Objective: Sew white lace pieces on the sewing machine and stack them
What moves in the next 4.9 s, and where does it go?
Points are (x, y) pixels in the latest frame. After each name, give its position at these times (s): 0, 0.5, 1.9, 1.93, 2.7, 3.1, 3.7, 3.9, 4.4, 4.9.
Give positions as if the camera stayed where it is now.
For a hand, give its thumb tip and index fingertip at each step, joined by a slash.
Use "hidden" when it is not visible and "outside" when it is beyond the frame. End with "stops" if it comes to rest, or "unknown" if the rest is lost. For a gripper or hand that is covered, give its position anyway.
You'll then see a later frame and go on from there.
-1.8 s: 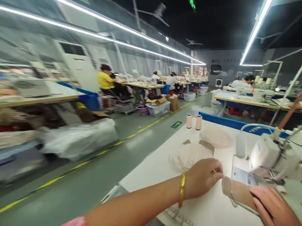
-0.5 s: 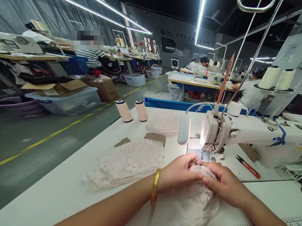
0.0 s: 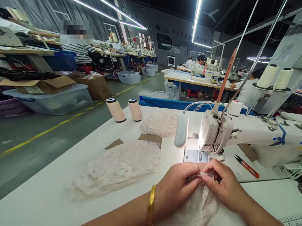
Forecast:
white lace piece: (201, 200) (202, 199) (203, 192) (203, 192) (203, 186) (204, 181) (202, 165) (202, 164) (201, 164) (202, 162)
left hand: (202, 179)/(198, 189) (205, 176)/(201, 182) (198, 171)/(198, 179) (198, 171)/(198, 178) (198, 168)/(200, 172) (198, 181)/(196, 176) (194, 168)/(197, 170) (194, 171)/(195, 172) (195, 169)/(196, 174) unknown
right hand: (203, 175)/(204, 178) (206, 173)/(206, 179) (209, 169)/(201, 171) (209, 168)/(201, 170) (211, 164)/(202, 164) (210, 168)/(203, 164) (211, 166)/(207, 170) (212, 163)/(209, 168) (209, 168)/(207, 165) (211, 163)/(205, 164)

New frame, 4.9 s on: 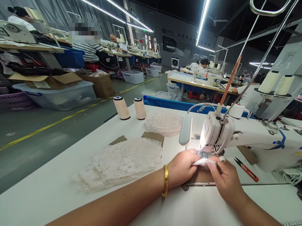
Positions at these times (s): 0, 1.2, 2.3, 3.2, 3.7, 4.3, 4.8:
white lace piece: (203, 162) (202, 165) (201, 172) (202, 162) (201, 164) (199, 156) (199, 154)
right hand: (211, 163)/(205, 165) (210, 164)/(208, 171) (209, 186)/(207, 191) (210, 169)/(204, 170) (212, 180)/(204, 186) (213, 174)/(201, 172) (213, 171)/(202, 170)

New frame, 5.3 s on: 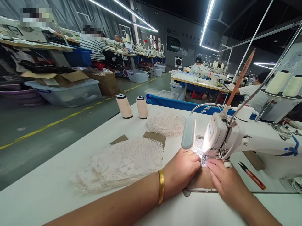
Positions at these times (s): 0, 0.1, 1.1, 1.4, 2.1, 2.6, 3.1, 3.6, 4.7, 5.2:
white lace piece: (200, 154) (200, 154) (198, 184) (203, 187) (204, 177) (204, 169) (202, 159) (200, 153) (184, 193) (191, 197)
right hand: (216, 171)/(204, 164) (215, 172)/(204, 164) (214, 181)/(205, 185) (216, 182)/(204, 182) (218, 179)/(206, 179) (215, 187)/(205, 191) (216, 179)/(204, 177) (216, 173)/(205, 162) (200, 190)/(193, 193) (204, 184)/(207, 192)

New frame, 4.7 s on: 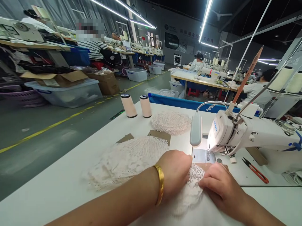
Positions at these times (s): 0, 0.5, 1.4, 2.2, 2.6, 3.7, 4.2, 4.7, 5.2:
white lace piece: (191, 187) (198, 190) (203, 188) (205, 190) (205, 182) (204, 192) (204, 190) (205, 187) (202, 184)
left hand: (190, 172)/(184, 172) (201, 170)/(200, 169) (211, 172)/(212, 172) (209, 172)/(210, 174) (210, 177)/(215, 171) (210, 176)/(205, 177) (203, 165)/(205, 164) (207, 169)/(209, 174) (205, 164)/(206, 169)
right hand: (207, 184)/(200, 187) (210, 178)/(212, 185) (213, 169)/(213, 175) (213, 169)/(213, 176) (213, 170)/(212, 177) (210, 171)/(211, 179) (213, 164)/(214, 171) (215, 168)/(210, 172) (217, 166)/(209, 167)

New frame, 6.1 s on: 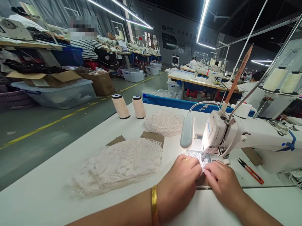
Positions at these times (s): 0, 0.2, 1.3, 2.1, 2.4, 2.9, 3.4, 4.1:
white lace piece: (199, 162) (200, 162) (197, 159) (197, 153) (198, 150) (198, 177) (213, 172) (208, 171)
right hand: (208, 169)/(207, 177) (207, 164)/(206, 171) (211, 171)/(205, 171) (211, 168)/(204, 167) (211, 167)/(204, 165) (214, 167)/(215, 172) (227, 165)/(218, 170) (217, 176)/(206, 177)

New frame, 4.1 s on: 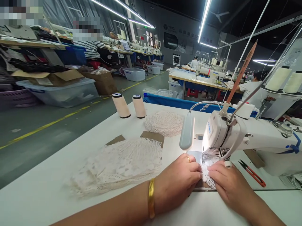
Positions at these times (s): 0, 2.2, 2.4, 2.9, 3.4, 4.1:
white lace piece: (209, 173) hidden (171, 119) (171, 123) (164, 127) (164, 127)
right hand: (218, 178)/(206, 179) (214, 174)/(204, 172) (214, 174)/(204, 172) (214, 173)/(204, 171) (214, 176)/(206, 174) (214, 176)/(206, 175)

